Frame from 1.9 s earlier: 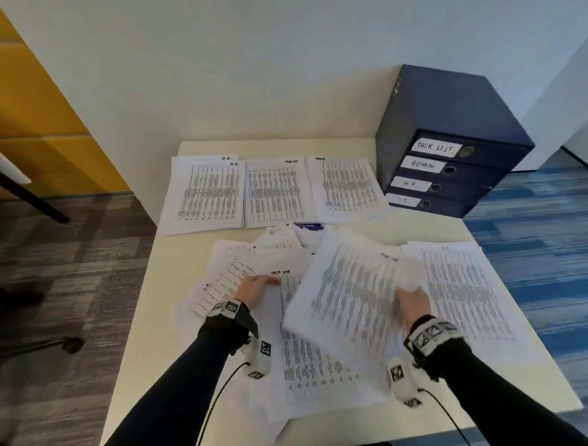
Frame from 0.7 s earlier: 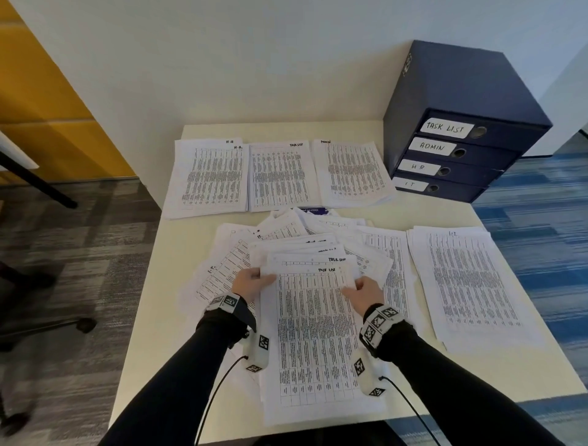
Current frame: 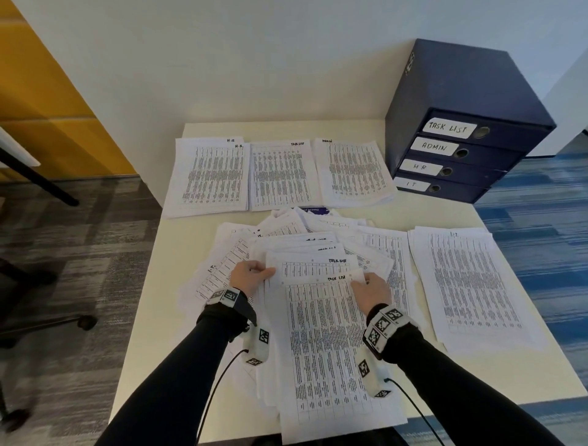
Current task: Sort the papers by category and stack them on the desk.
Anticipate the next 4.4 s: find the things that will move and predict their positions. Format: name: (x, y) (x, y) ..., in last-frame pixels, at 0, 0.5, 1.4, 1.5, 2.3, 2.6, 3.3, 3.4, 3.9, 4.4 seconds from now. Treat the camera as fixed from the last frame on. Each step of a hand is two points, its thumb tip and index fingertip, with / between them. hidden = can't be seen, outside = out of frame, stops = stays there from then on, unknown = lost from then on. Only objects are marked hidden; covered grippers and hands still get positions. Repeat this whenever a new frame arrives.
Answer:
bunch of printed sheets headed TASK LIST: (325, 340) (333, 345) (326, 336) (327, 335) (323, 196) (309, 213) (305, 199) (303, 201) (285, 171) (282, 174)
left hand: (274, 270)/(267, 276) (266, 263)/(257, 273) (268, 268)/(258, 277) (266, 266)/(258, 269) (278, 180)/(253, 155) (273, 204)/(250, 182) (274, 246)/(265, 239) (273, 244)/(268, 238) (256, 200)/(252, 197) (267, 233)/(266, 239)
right hand: (355, 281)/(360, 278) (362, 292)/(378, 297) (358, 281)/(364, 284) (362, 278)/(363, 281) (346, 196)/(353, 180) (351, 175)/(382, 136) (336, 246)/(348, 232) (336, 243)/(342, 236) (320, 198)/(320, 194) (326, 228)/(326, 230)

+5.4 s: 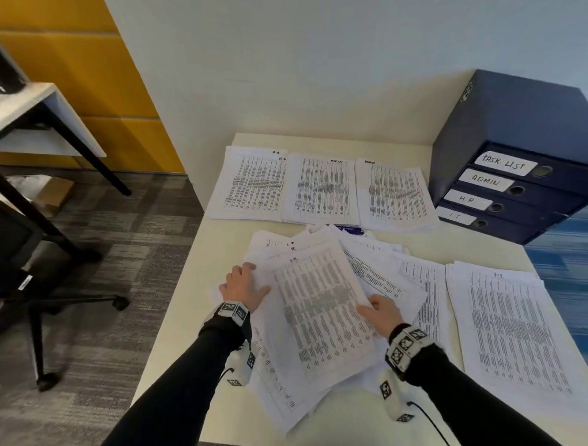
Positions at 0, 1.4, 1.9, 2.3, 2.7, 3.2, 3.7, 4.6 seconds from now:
bunch of printed sheets headed I.T.: (317, 308) (335, 335) (333, 334) (344, 349) (340, 332) (333, 318) (334, 323) (335, 328)
left hand: (270, 285)/(253, 267) (287, 278)/(283, 283) (284, 280)/(280, 286) (282, 280)/(279, 285) (280, 274)/(280, 272) (277, 267)/(280, 267) (280, 272)/(277, 269) (260, 269)/(255, 257)
right hand: (357, 307)/(361, 310) (368, 296)/(370, 289) (363, 295)/(369, 294) (373, 311)/(382, 315) (370, 293)/(374, 280) (357, 286)/(366, 276) (355, 284)/(362, 276) (359, 292)/(358, 285)

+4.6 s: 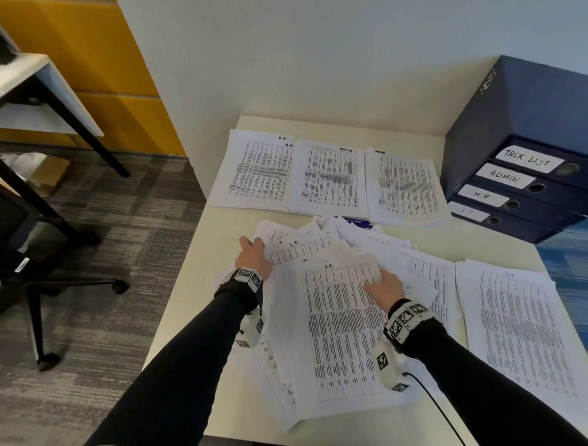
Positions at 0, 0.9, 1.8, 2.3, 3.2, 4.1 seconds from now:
bunch of printed sheets headed I.T.: (343, 326) (338, 321) (342, 339) (350, 339) (359, 273) (347, 213)
left hand: (265, 261)/(259, 248) (274, 266)/(280, 263) (251, 269)/(249, 257) (252, 273)/(248, 260) (326, 222)/(299, 212) (317, 229)/(306, 214)
right hand: (367, 288)/(365, 281) (363, 284)/(374, 270) (358, 294)/(357, 282) (375, 292)/(375, 274) (400, 256)/(404, 241) (384, 233)/(400, 219)

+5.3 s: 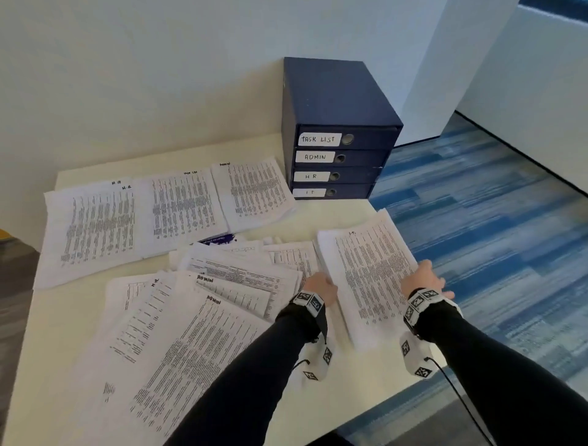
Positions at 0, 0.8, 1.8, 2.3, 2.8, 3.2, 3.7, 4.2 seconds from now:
bunch of printed sheets headed ADMIN: (188, 363) (191, 379) (208, 370) (206, 370) (210, 374) (207, 376) (205, 392) (209, 388)
left hand: (332, 289)/(333, 289) (205, 332)/(198, 290) (210, 328)/(190, 294) (209, 326)/(193, 297) (182, 306)/(180, 295) (178, 304)/(177, 305) (174, 319)/(175, 321) (181, 315)/(181, 313)
right hand: (411, 281)/(416, 272) (251, 341)/(260, 322) (246, 312)/(248, 293) (248, 317)/(254, 297) (247, 319)/(258, 296) (248, 320)/(263, 297) (238, 318)/(242, 307) (233, 307)/(237, 304)

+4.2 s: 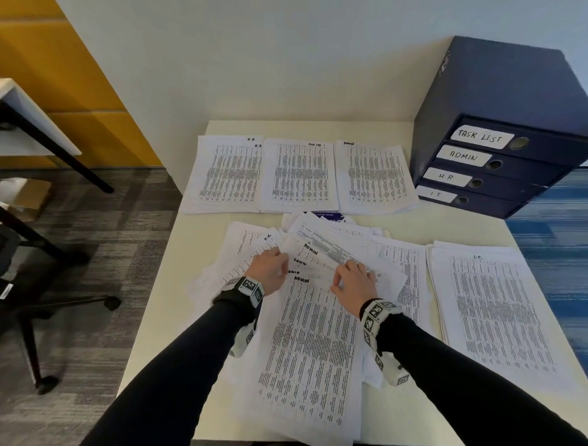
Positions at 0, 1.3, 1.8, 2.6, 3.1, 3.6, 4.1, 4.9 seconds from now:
bunch of printed sheets headed ADMIN: (308, 349) (309, 350) (309, 355) (305, 348) (303, 346) (312, 309) (310, 191) (339, 182)
left hand: (283, 274)/(285, 271) (282, 279)/(300, 261) (278, 279)/(286, 274) (283, 271)/(287, 266) (280, 274)/(276, 263) (282, 235)/(264, 235) (272, 173)/(246, 160) (307, 214)/(300, 206)
right hand: (331, 284)/(335, 282) (324, 298)/(333, 279) (320, 302)/(328, 269) (336, 263)/(336, 279) (336, 274)/(330, 278) (333, 282)/(337, 279) (339, 193)/(349, 186) (368, 221)/(371, 211)

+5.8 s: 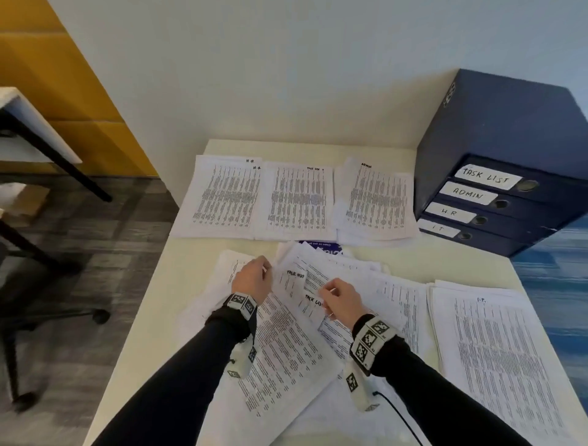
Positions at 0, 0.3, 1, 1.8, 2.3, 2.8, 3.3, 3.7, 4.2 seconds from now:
bunch of printed sheets headed H.R.: (276, 359) (270, 350) (268, 345) (315, 356) (323, 355) (332, 366) (329, 362) (338, 369) (339, 363)
left hand: (269, 268)/(269, 271) (246, 307)/(233, 285) (238, 302)/(230, 282) (285, 294)/(280, 291) (273, 302)/(267, 305) (263, 291)/(257, 300) (263, 299)/(259, 291) (265, 297)/(264, 292) (277, 298)/(272, 292)
right hand: (318, 291)/(322, 295) (291, 340)/(307, 316) (292, 342)/(314, 314) (343, 301)/(355, 310) (354, 306)/(365, 294) (367, 322)/(382, 332) (355, 319)/(358, 317) (372, 326)/(371, 326) (381, 324)/(374, 318)

